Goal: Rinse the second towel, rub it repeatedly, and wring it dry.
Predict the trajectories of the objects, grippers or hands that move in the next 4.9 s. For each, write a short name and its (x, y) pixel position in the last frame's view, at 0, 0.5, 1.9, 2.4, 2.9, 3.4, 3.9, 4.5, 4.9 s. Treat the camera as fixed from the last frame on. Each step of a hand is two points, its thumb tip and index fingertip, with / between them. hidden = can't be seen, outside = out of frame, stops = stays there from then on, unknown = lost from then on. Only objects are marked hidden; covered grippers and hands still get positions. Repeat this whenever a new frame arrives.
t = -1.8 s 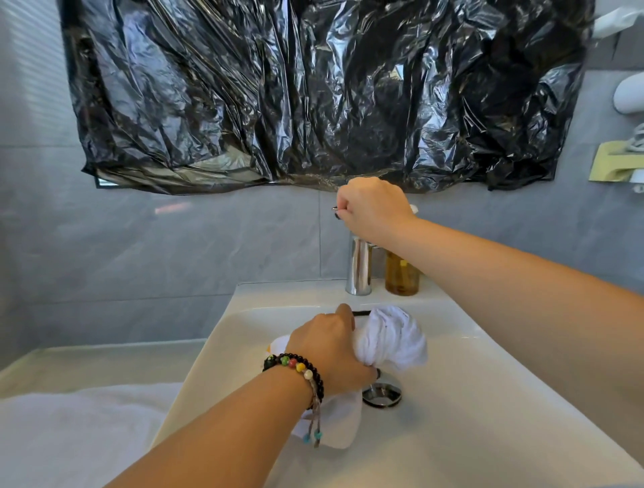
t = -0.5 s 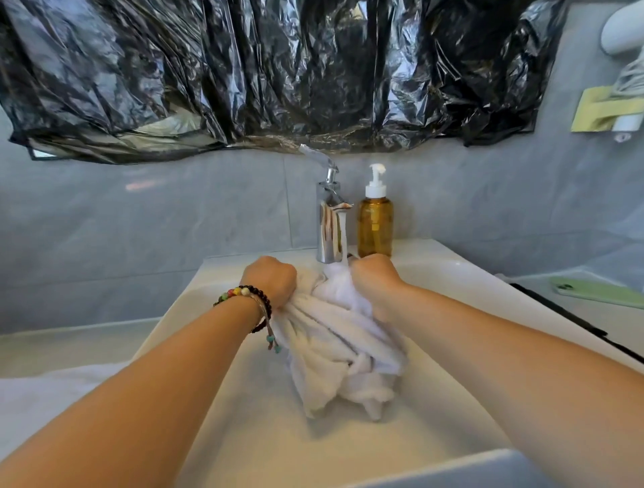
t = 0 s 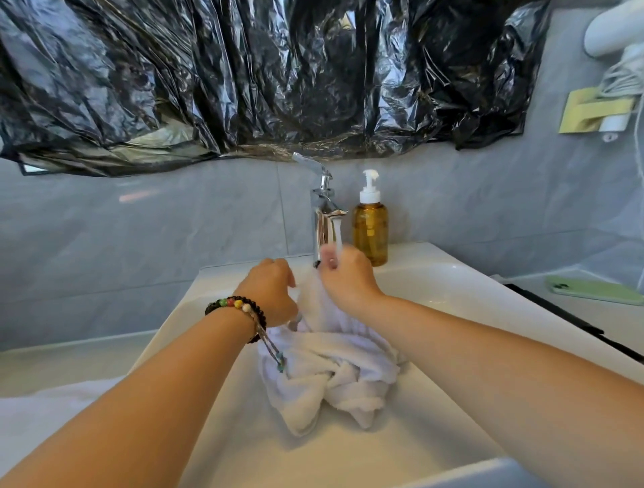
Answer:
white towel with orange lettering: (327, 357) (353, 359) (352, 333) (390, 312) (351, 334) (385, 293) (339, 349) (346, 366) (353, 349)
left hand: (283, 300)/(294, 287) (342, 345)/(327, 340) (346, 240)/(326, 262) (354, 314)/(341, 305) (364, 255)/(358, 253) (351, 249)/(352, 251) (325, 300)/(322, 294) (355, 336)/(336, 343) (365, 268)/(356, 277)
right hand: (324, 261)/(319, 259) (330, 270)/(327, 277) (355, 310)/(342, 273) (442, 229)/(442, 222) (348, 293)/(347, 281) (423, 213)/(429, 210) (374, 313)/(366, 289) (349, 320)/(371, 327) (375, 292)/(391, 324)

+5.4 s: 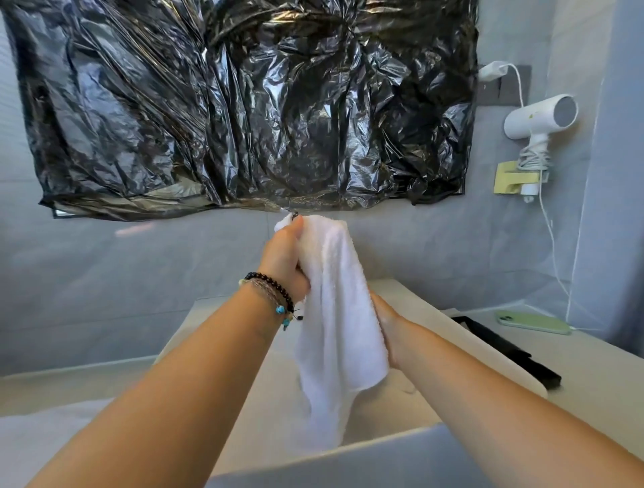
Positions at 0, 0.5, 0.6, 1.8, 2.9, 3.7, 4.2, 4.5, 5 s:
white towel with orange lettering: (334, 322) (317, 326) (311, 323) (321, 362) (323, 353) (331, 374) (320, 345) (318, 360) (330, 347)
left hand: (304, 216)/(305, 221) (279, 223)/(301, 235) (271, 222)/(291, 234) (315, 376)/(312, 346) (312, 352)/(306, 350) (319, 379)/(319, 347) (311, 345)/(303, 350) (299, 378)/(293, 340) (284, 351)/(294, 339)
right hand: (343, 275)/(324, 299) (350, 278)/(325, 320) (336, 281)/(333, 293) (330, 366)/(322, 348) (324, 367)/(319, 340) (329, 391)/(321, 349) (313, 350)/(321, 339) (331, 343)/(332, 346) (352, 300)/(380, 308)

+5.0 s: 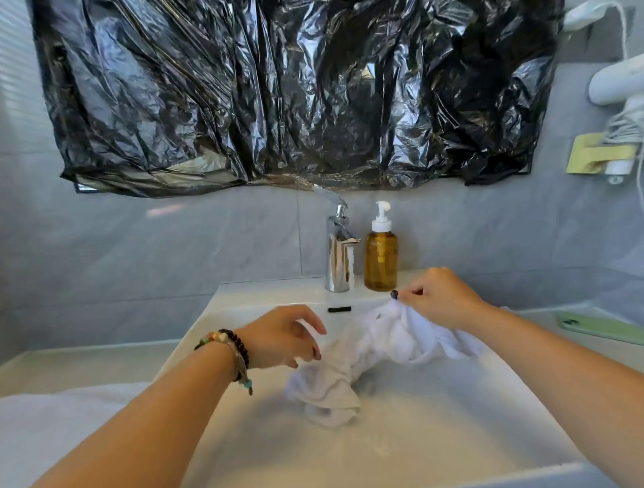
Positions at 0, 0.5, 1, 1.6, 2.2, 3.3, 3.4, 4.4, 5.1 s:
white towel with orange lettering: (367, 347) (338, 362) (331, 371) (349, 375) (364, 365) (342, 379) (341, 383) (353, 386) (365, 382)
left hand: (315, 350)/(327, 337) (332, 311)/(312, 319) (317, 282)/(296, 302) (327, 286)/(350, 306) (360, 277)/(362, 289) (335, 277)/(328, 299) (324, 277)/(312, 296) (331, 301)/(322, 304) (344, 298)/(345, 300)
right hand: (395, 294)/(430, 306) (367, 350)/(357, 326) (338, 301)/(363, 315) (343, 270)/(347, 281) (374, 281)/(370, 276) (343, 277)/(337, 293) (338, 285)/(336, 294) (358, 314)/(345, 304) (398, 312)/(385, 316)

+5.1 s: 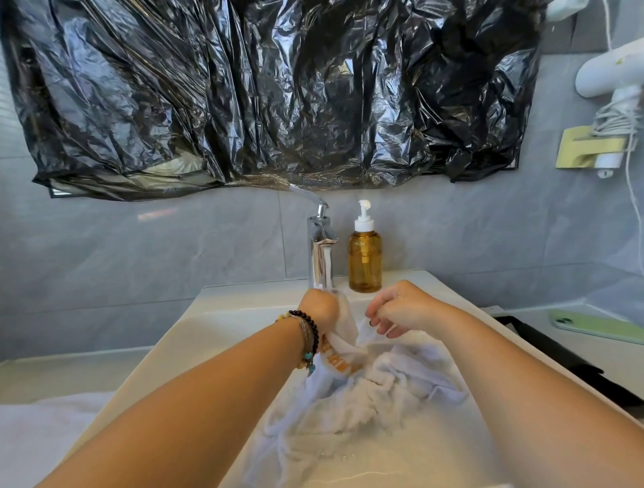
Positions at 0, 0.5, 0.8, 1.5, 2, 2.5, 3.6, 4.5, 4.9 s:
white towel with orange lettering: (347, 387) (336, 382) (335, 369) (315, 356) (331, 355) (348, 383) (346, 353) (344, 316) (333, 364)
left hand: (325, 300)/(327, 303) (289, 285)/(292, 282) (299, 308)/(294, 292) (281, 273)/(295, 270) (234, 297)/(232, 297) (290, 340)/(259, 315) (342, 334)/(337, 328) (352, 340)/(351, 308) (349, 334)/(339, 306)
right hand: (380, 314)/(367, 319) (339, 326)/(347, 337) (331, 288)/(348, 291) (297, 390)/(310, 306) (346, 319)/(357, 315) (334, 335)/(339, 333) (364, 337)/(352, 322) (387, 207)/(374, 211) (342, 377)/(324, 306)

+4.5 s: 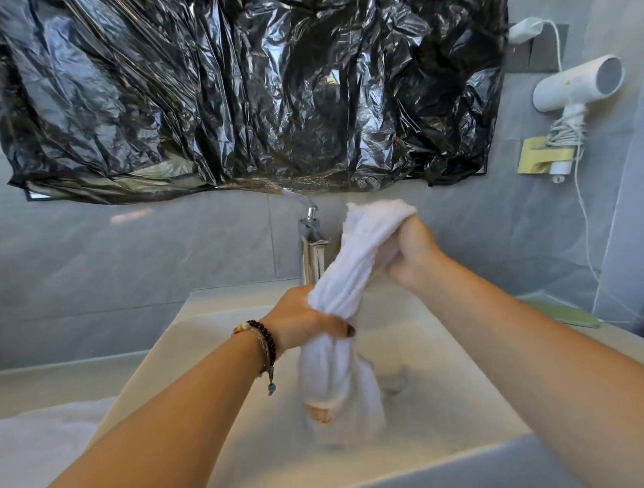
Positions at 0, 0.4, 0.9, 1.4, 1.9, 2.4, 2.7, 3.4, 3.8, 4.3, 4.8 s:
white towel with orange lettering: (340, 312) (331, 357) (318, 339) (318, 381) (314, 384) (317, 352) (324, 364) (319, 360) (305, 319) (298, 297) (312, 305)
left hand: (350, 333)/(345, 305) (346, 328)/(334, 303) (351, 341)/(352, 329) (351, 367)/(346, 355) (352, 355)/(342, 344) (342, 337)/(336, 335) (352, 341)/(350, 333) (337, 328)/(334, 338) (320, 288)/(314, 294) (323, 287)/(314, 285) (333, 306)/(325, 294)
right hand: (377, 210)/(365, 214) (340, 368)/(320, 304) (315, 320)/(308, 308) (336, 377)/(301, 297) (327, 325)/(303, 307) (332, 301)/(312, 283) (304, 308)/(299, 291) (311, 277)/(314, 286) (305, 332)/(315, 295) (296, 327)/(310, 302) (304, 352)/(306, 341)

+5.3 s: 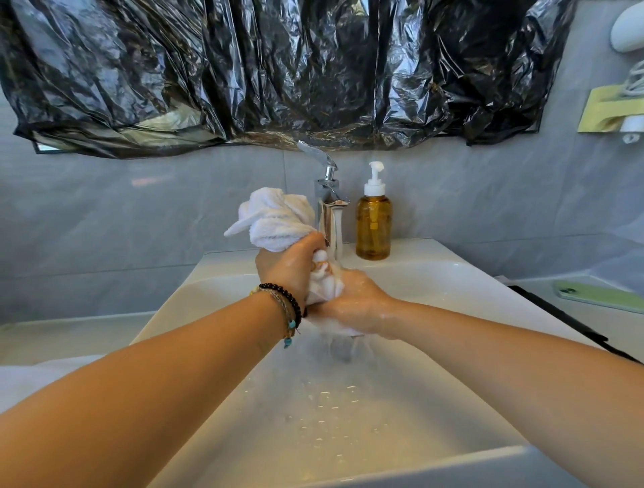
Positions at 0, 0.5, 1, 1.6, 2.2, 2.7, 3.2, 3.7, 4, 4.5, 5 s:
white towel with orange lettering: (297, 252) (274, 258) (249, 272) (290, 284) (344, 289) (361, 296) (340, 297) (329, 291) (322, 279) (324, 279) (286, 264)
left hand: (322, 243)/(315, 240) (297, 234)/(283, 225) (269, 248)/(254, 245) (317, 244)/(294, 249) (345, 264)/(351, 263) (351, 249)/(357, 254) (337, 262)/(353, 263) (314, 227)/(299, 243) (299, 210)/(284, 228) (347, 238)/(341, 249) (306, 230)/(290, 234)
right hand: (300, 310)/(302, 286) (331, 352)/(335, 337) (338, 350)/(343, 355) (346, 325)/(342, 330) (342, 241)/(334, 264) (347, 247)/(349, 266) (330, 239)/(328, 247) (346, 238)/(331, 269) (328, 246)/(338, 270) (329, 258)/(321, 258) (347, 318)/(366, 309)

